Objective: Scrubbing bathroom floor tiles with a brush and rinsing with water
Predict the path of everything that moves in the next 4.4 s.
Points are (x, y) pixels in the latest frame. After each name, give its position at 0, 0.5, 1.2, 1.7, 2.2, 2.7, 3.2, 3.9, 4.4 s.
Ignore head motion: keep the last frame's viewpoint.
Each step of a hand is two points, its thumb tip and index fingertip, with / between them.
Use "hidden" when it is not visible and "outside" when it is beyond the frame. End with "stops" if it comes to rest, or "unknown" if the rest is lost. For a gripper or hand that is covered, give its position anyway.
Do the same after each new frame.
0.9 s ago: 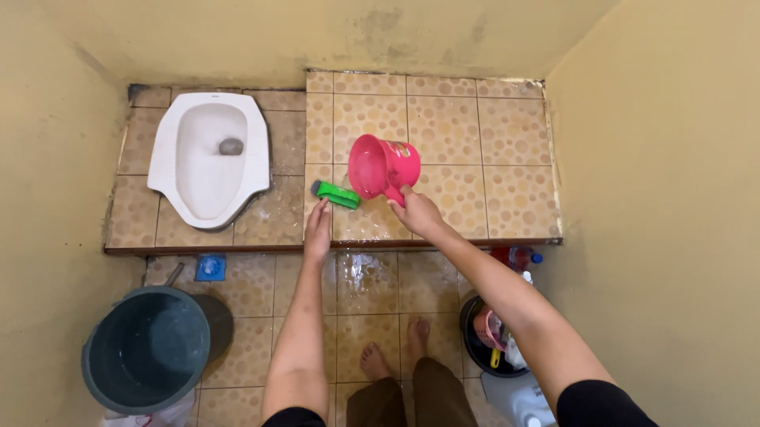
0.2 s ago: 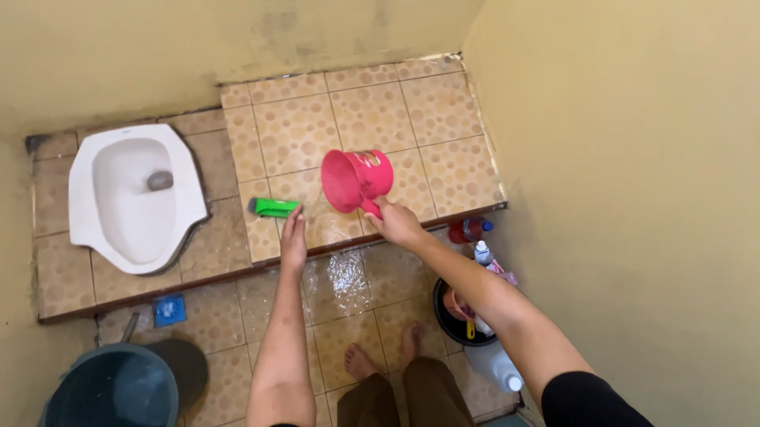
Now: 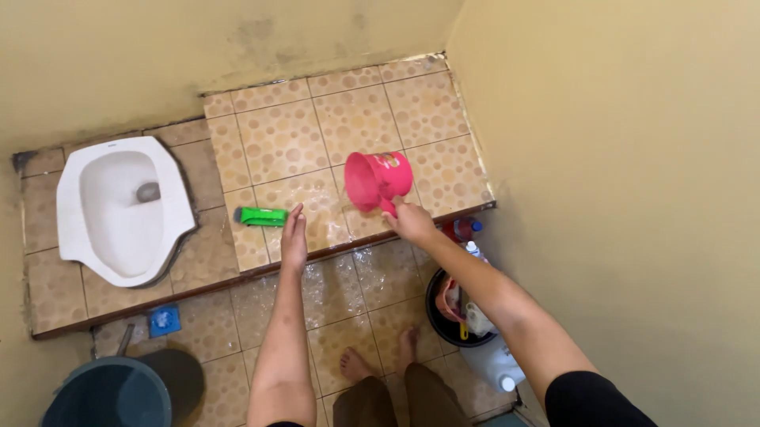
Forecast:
pink plastic water dipper: (379, 180) (464, 170) (474, 115) (413, 54) (362, 18) (310, 93) (183, 204) (23, 375) outside
left hand: (301, 215)/(301, 203) (354, 201)/(352, 191) (333, 146)/(333, 137) (277, 108)/(278, 102) (248, 127)/(248, 118) (202, 227)/(199, 206) (110, 362)/(104, 335) outside outside
right hand: (381, 216)/(390, 209) (461, 202)/(471, 198) (455, 147)/(466, 145) (398, 92)/(409, 87) (359, 82)/(367, 76) (340, 124)/(343, 139) (247, 207)/(250, 243) (70, 346)/(90, 363) (15, 426)/(43, 409)

